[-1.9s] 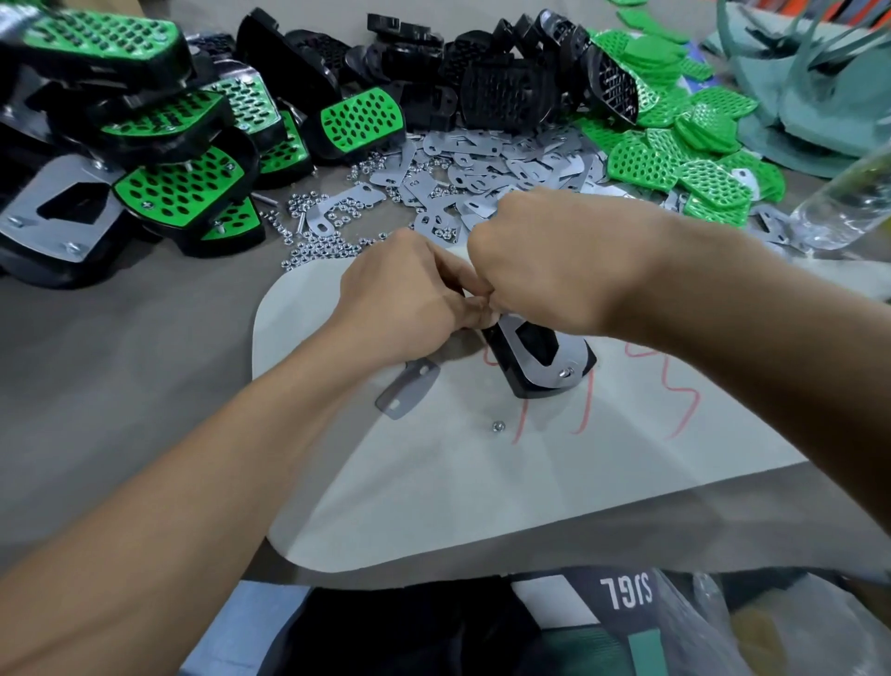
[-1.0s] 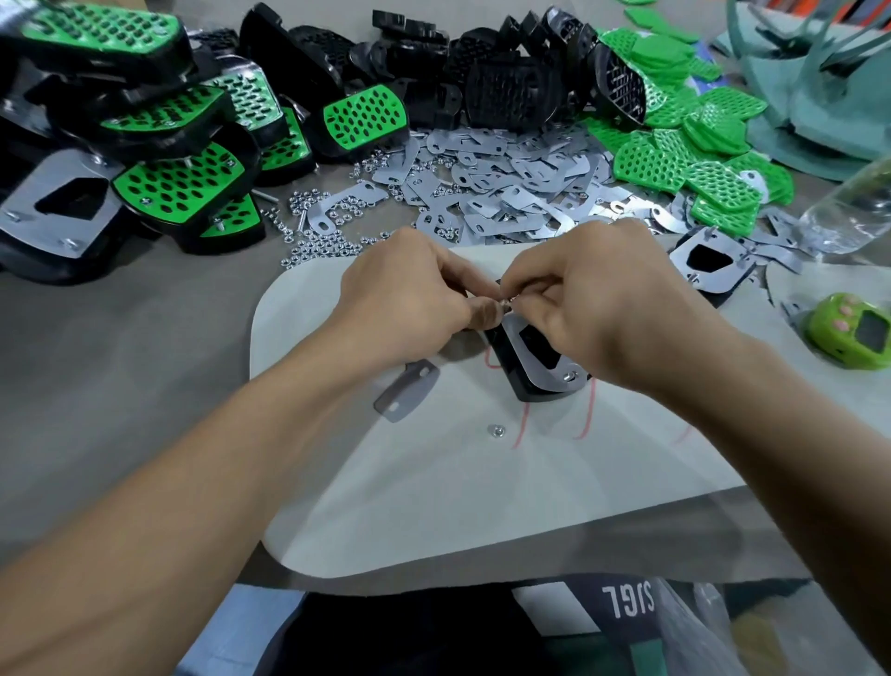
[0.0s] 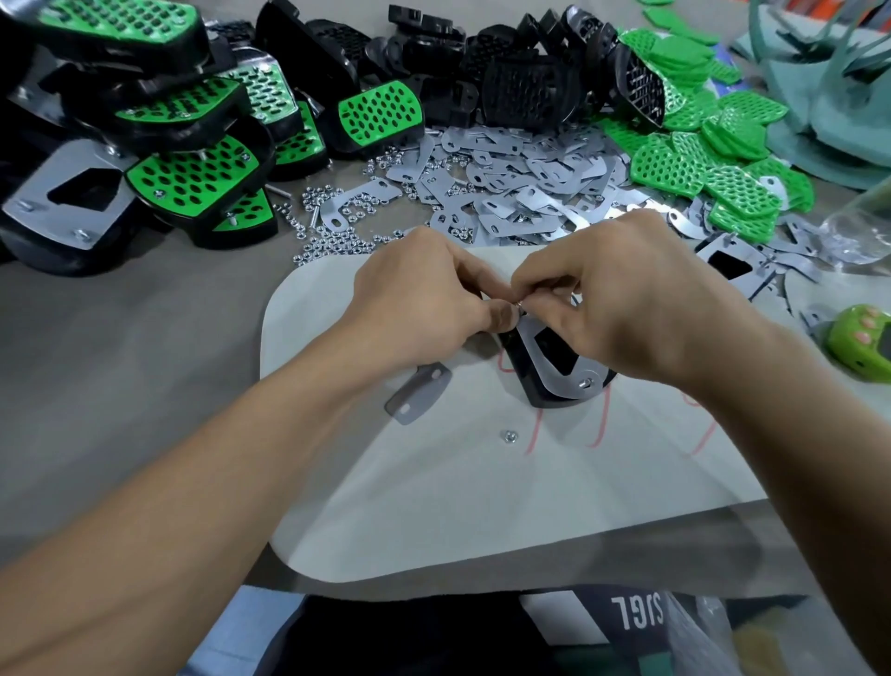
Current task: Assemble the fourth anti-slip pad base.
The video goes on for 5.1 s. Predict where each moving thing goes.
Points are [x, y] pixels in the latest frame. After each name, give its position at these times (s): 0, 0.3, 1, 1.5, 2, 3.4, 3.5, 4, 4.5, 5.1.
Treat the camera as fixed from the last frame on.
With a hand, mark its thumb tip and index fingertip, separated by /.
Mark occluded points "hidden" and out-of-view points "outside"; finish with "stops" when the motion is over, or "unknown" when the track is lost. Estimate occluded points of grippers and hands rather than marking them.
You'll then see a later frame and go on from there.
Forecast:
black pad base with silver metal plate: [554, 357] [556, 356] [556, 355] [557, 355] [555, 347] [556, 342] [559, 326] [535, 257] [530, 248] [513, 251]
left hand: [520, 311]/[513, 307] [521, 310]/[515, 302] [523, 308]/[519, 299] [527, 308]/[521, 297] [523, 307]/[519, 302] [517, 303]/[518, 282] [513, 306]/[506, 260] [506, 271]/[512, 206] [515, 260]/[519, 217] [509, 221]/[515, 192]
right hand: [532, 296]/[522, 307] [537, 295]/[527, 307] [536, 303]/[529, 307] [516, 301]/[534, 313] [563, 320]/[541, 328] [527, 315]/[556, 286] [533, 309]/[559, 271] [520, 259]/[546, 203] [519, 261]/[528, 192] [501, 259]/[522, 205]

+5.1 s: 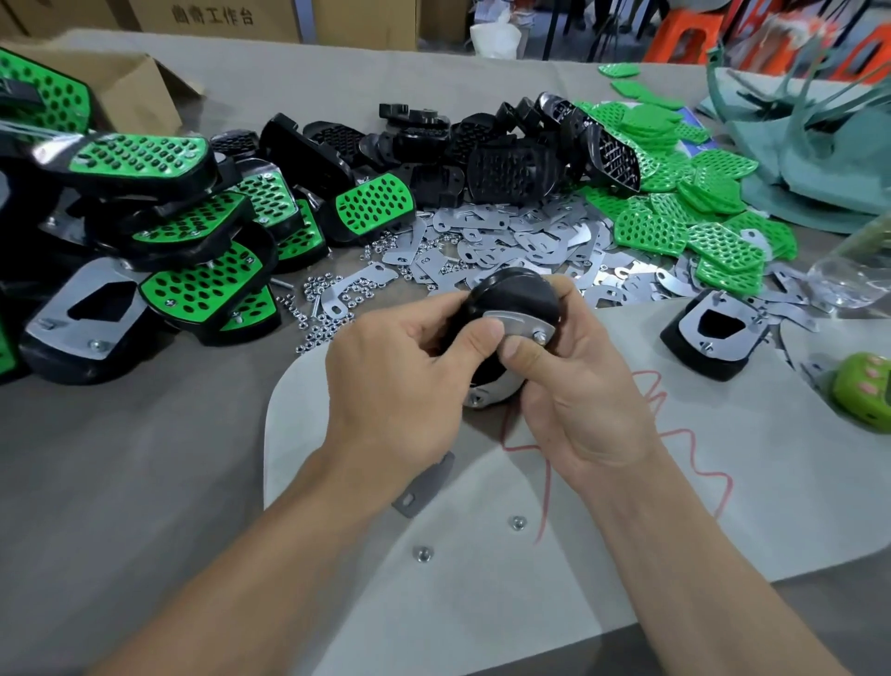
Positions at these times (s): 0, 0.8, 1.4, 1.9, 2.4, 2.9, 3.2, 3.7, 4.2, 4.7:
black pad base with silver metal plate: [504, 336] [494, 360] [409, 278] [411, 283] [432, 299] [421, 287] [407, 292] [430, 316] [434, 294] [439, 298]
left hand: [497, 311]/[500, 282] [483, 312]/[488, 317] [380, 249]/[402, 256] [379, 257]/[398, 256] [399, 263]/[424, 266] [390, 258]/[432, 263] [388, 272]/[432, 280] [426, 284]/[466, 295] [403, 259]/[427, 251] [427, 267]/[418, 248]
right hand: [493, 344]/[510, 290] [480, 336]/[477, 316] [502, 255]/[468, 255] [489, 233]/[471, 235] [430, 289]/[417, 273] [436, 261]/[434, 265] [428, 267]/[434, 277] [450, 290]/[410, 267] [433, 284]/[431, 263] [435, 323]/[406, 280]

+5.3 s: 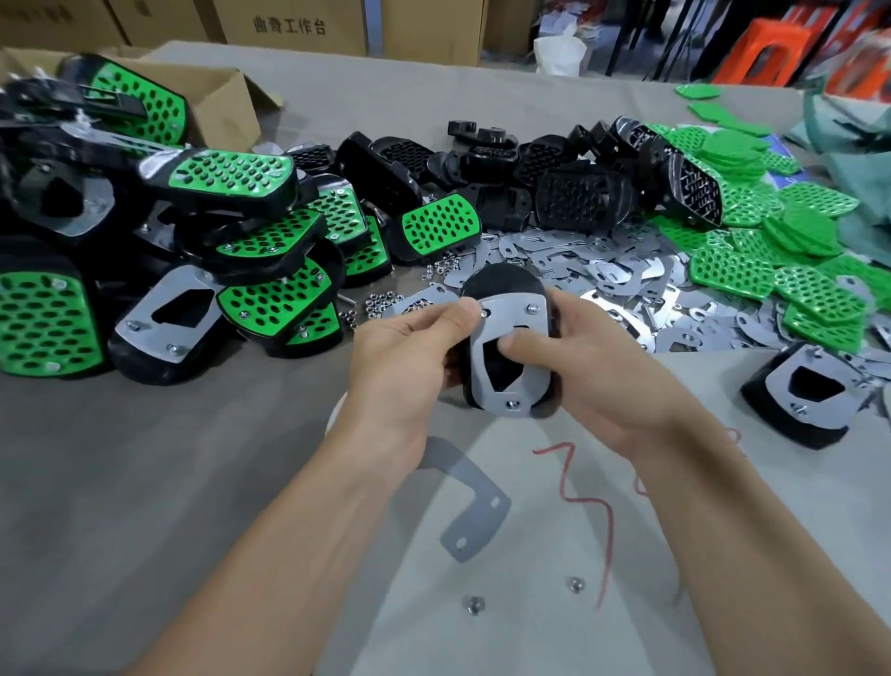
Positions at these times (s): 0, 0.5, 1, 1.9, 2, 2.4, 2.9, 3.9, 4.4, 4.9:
black pad base with silver metal plate: [507, 342] [468, 318] [431, 297] [453, 330] [453, 330] [454, 334] [463, 333] [470, 310] [463, 311] [461, 300]
left hand: [474, 306]/[492, 316] [423, 284]/[447, 296] [383, 272]/[409, 280] [447, 294]/[451, 296] [447, 295]/[454, 296] [453, 295]/[455, 299] [453, 295]/[467, 313] [477, 322]/[469, 277] [466, 320]/[463, 274] [475, 318]/[475, 277]
right hand: [500, 346]/[482, 305] [454, 277]/[450, 273] [440, 269]/[435, 283] [459, 299]/[462, 299] [459, 301]/[461, 307] [461, 307]/[459, 300] [469, 304]/[461, 291] [470, 286]/[480, 276] [480, 301]/[473, 292] [470, 287]/[480, 254]

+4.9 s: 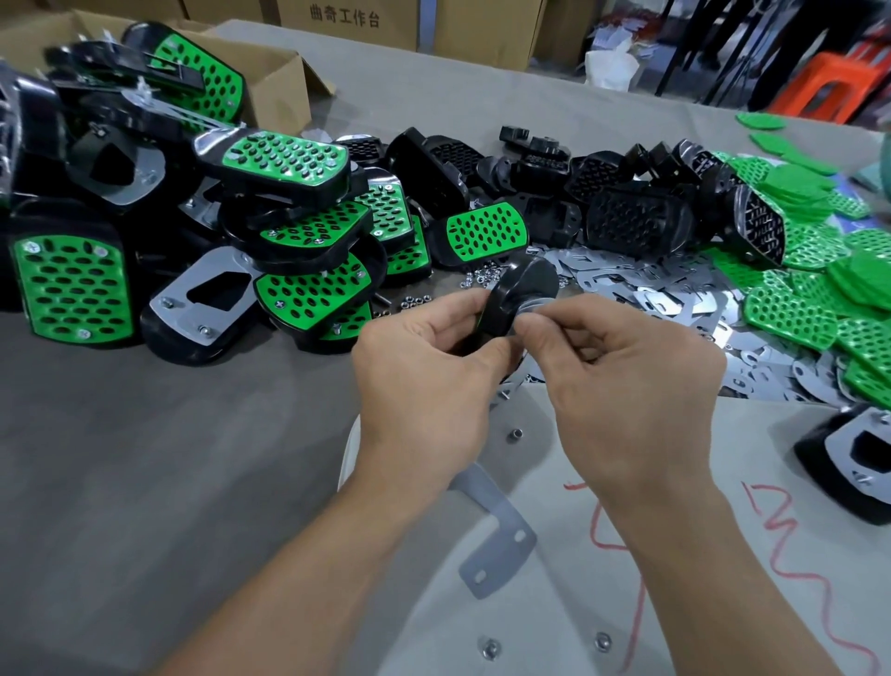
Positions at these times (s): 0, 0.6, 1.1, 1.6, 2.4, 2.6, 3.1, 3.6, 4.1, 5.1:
black pad base with silver metal plate: [511, 318] [512, 320] [511, 330] [515, 343] [512, 335] [511, 337] [508, 335] [534, 334] [586, 384] [616, 477]
small steel nut: hidden hidden [515, 311] [505, 306] [493, 300] [499, 305] [491, 301] [509, 307] [557, 345] hidden
left hand: [522, 337]/[531, 295] [521, 340]/[531, 294] [510, 340]/[513, 289] [512, 352]/[511, 306] [493, 336]/[495, 307] [501, 340]/[500, 310] [492, 338]/[493, 306] [508, 340]/[511, 302] [565, 375]/[549, 326] [584, 413]/[587, 421]
right hand: [526, 306]/[540, 272] [527, 301]/[542, 281] [573, 283]/[534, 312] [543, 316]/[515, 307] [572, 337]/[541, 327] [541, 358]/[503, 301] [524, 369]/[492, 286] [524, 332]/[520, 289] [571, 367]/[555, 359] [606, 435]/[617, 391]

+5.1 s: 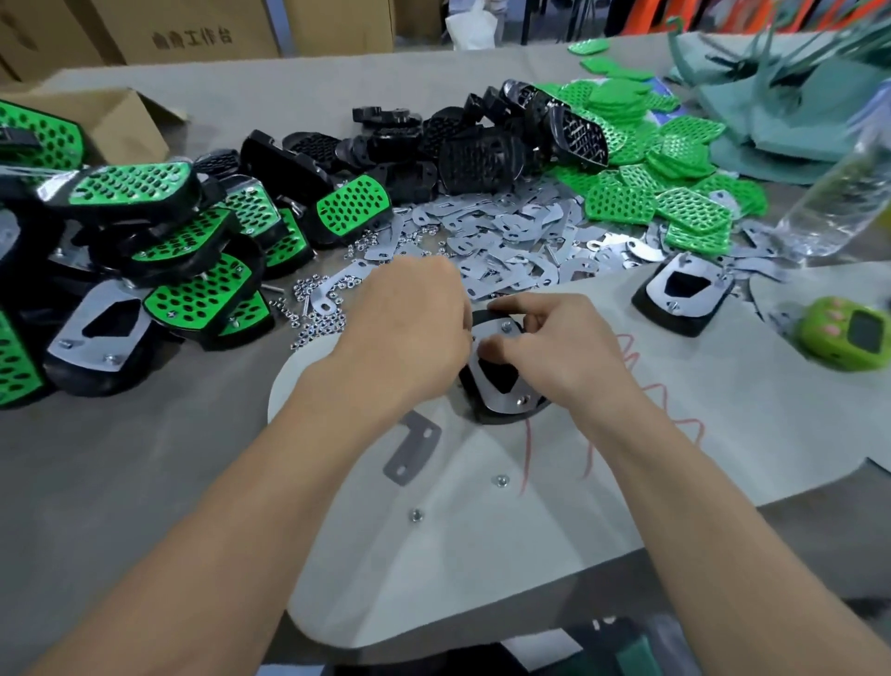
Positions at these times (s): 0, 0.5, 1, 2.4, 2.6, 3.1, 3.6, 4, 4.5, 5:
left hand: [458, 325]/[462, 330] [458, 329]/[469, 339] [465, 315]/[468, 319] [456, 324]/[456, 334] [478, 326]/[457, 328] [462, 323]/[461, 330] [456, 327]/[448, 322] [467, 330]/[456, 323] [498, 414]/[487, 323] [499, 401]/[473, 299]
right hand: [481, 337]/[486, 302] [479, 335]/[488, 302] [477, 335]/[487, 302] [479, 338]/[484, 298] [502, 330]/[495, 303] [457, 223]/[454, 229] [442, 219]/[438, 213] [450, 213]/[448, 208] [547, 383]/[530, 361] [548, 378]/[545, 376]

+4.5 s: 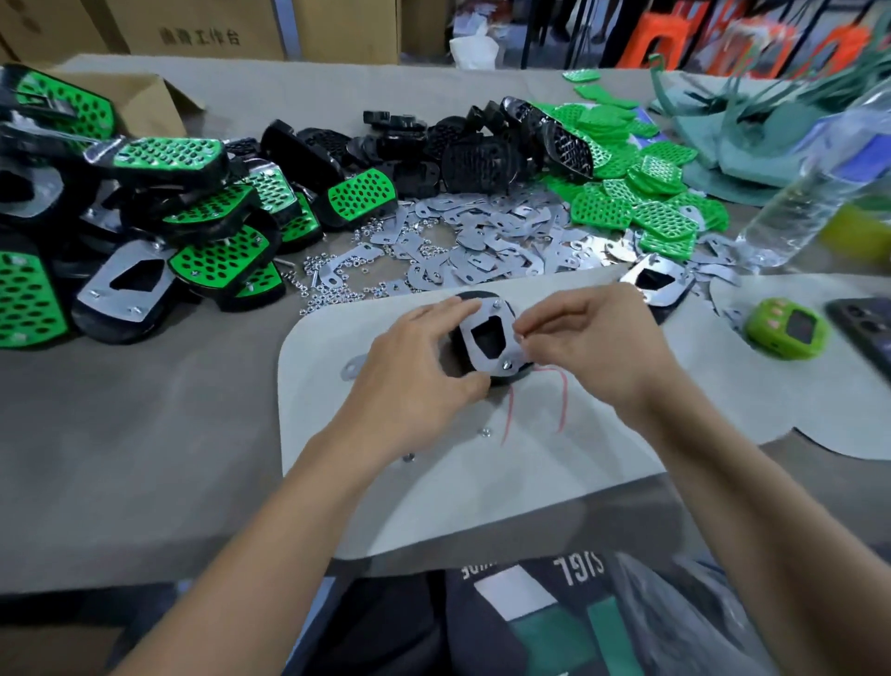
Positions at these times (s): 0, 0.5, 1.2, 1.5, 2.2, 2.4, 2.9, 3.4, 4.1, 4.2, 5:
small steel nut: [519, 336] [525, 351] [500, 365] [497, 366] [505, 366] stops
left hand: [486, 378]/[479, 298] [486, 371]/[468, 279] [486, 371]/[476, 294] stops
right hand: [530, 353]/[515, 331] [531, 351]/[528, 347] [507, 363]/[504, 362] [506, 365]/[505, 369] [532, 368]/[504, 364] [537, 382]/[509, 360] [526, 392]/[526, 380] [531, 372]/[506, 355] [531, 405]/[497, 364] [531, 401]/[497, 363] [520, 362]/[506, 358]

